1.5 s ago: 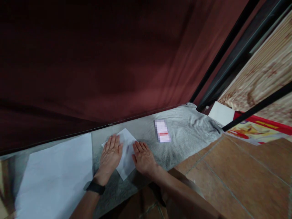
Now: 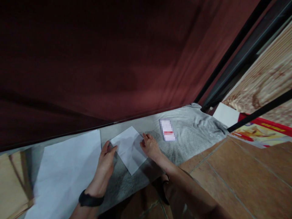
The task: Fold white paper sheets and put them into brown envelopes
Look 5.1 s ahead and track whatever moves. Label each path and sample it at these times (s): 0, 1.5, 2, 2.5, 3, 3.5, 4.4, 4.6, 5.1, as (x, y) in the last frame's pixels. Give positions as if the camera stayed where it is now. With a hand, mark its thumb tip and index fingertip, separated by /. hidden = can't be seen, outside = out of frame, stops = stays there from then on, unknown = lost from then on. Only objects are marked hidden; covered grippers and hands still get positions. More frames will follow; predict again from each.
left hand: (115, 147)/(111, 142) (120, 173)/(128, 163) unknown
right hand: (141, 143)/(143, 134) (144, 160)/(136, 158) (143, 161)/(140, 160) (141, 148)/(141, 146) (141, 146)/(143, 142) (141, 144)/(144, 138) (128, 153)/(128, 143) stops

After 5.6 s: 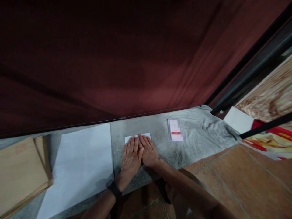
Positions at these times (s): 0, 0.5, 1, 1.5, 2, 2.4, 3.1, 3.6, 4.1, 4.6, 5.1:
left hand: (140, 150)/(137, 139) (133, 148)/(131, 138) (134, 149)/(129, 139) (130, 148)/(129, 138) (130, 147)/(125, 138) (144, 151)/(142, 140) (140, 151)/(139, 140) (138, 153)/(140, 141) (140, 152)/(139, 141) (141, 152)/(140, 141) (139, 151)/(138, 140)
right hand: (139, 151)/(136, 139) (143, 147)/(142, 137) (148, 146)/(149, 137) (136, 149)/(137, 139) (142, 148)/(144, 137) (143, 148)/(144, 137) (147, 147)/(148, 137) (139, 150)/(139, 141) (143, 149)/(141, 140) (146, 148)/(144, 138) (147, 145)/(146, 137)

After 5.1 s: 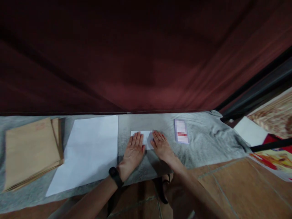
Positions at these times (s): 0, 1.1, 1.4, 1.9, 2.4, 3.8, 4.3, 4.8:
small folded white paper: (143, 140) (144, 139) (144, 140) (143, 140) (141, 140) (142, 129) (143, 140) (142, 141)
left hand: (143, 146)/(142, 136) (136, 144)/(134, 133) (136, 143)/(133, 132) (136, 142)/(133, 132) (130, 142)/(130, 133) (142, 133)/(138, 129) (134, 140)/(132, 131) (133, 141)/(129, 131)
right hand: (151, 142)/(151, 134) (150, 147)/(152, 135) (153, 146)/(154, 134) (143, 148)/(144, 137) (152, 146)/(152, 136) (152, 135)/(151, 133) (155, 136)/(154, 130) (138, 145)/(140, 135)

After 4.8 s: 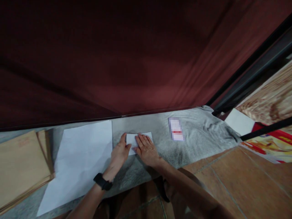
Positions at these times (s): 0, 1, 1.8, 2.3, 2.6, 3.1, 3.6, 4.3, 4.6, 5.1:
small folded white paper: (139, 143) (140, 143) (141, 142) (139, 143) (138, 143) (139, 138) (142, 140) (131, 133) (134, 134) (137, 135)
left hand: (129, 144)/(125, 135) (139, 147)/(135, 136) (135, 147)/(129, 137) (130, 144)/(129, 136) (129, 142)/(128, 136) (128, 136)/(127, 131) (136, 137)/(135, 135) (119, 129)/(121, 128) (126, 130)/(131, 128) (128, 132)/(126, 133)
right hand: (135, 148)/(136, 137) (144, 145)/(146, 135) (151, 146)/(152, 135) (143, 153)/(144, 141) (145, 151)/(142, 143) (146, 144)/(141, 138) (146, 137)/(146, 139) (145, 135)/(145, 139) (138, 142)/(138, 142) (147, 134)/(139, 137)

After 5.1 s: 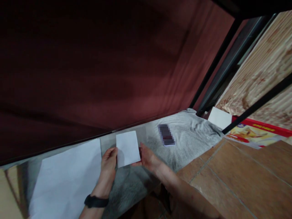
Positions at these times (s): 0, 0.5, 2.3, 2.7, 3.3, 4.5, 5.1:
small folded white paper: (128, 148) (133, 158) (135, 146) (140, 154) (144, 154) (130, 158) (134, 136)
left hand: (119, 148)/(117, 149) (132, 151)/(131, 144) (128, 156)/(124, 150) (139, 164)/(137, 164) (141, 170)/(139, 169) (120, 151)/(118, 153) (124, 148)/(122, 147)
right hand: (138, 146)/(131, 150) (139, 160)/(139, 160) (141, 150)/(142, 153) unknown

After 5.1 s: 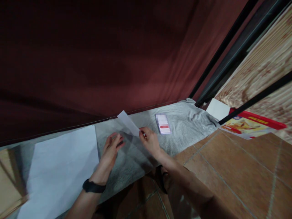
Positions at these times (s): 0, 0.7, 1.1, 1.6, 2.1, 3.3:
small folded white paper: (129, 124) (130, 144) (130, 144) (131, 144) (130, 140) (135, 132)
left hand: (119, 135)/(118, 134) (128, 143)/(127, 139) (129, 143)/(127, 141) (129, 142)/(127, 141) (125, 139)/(122, 139) (133, 142)/(130, 142)
right hand: (139, 133)/(136, 133) (129, 147)/(126, 140) (128, 146)/(127, 137) (136, 141)/(137, 132) (137, 139)/(135, 142) (142, 135)/(142, 135)

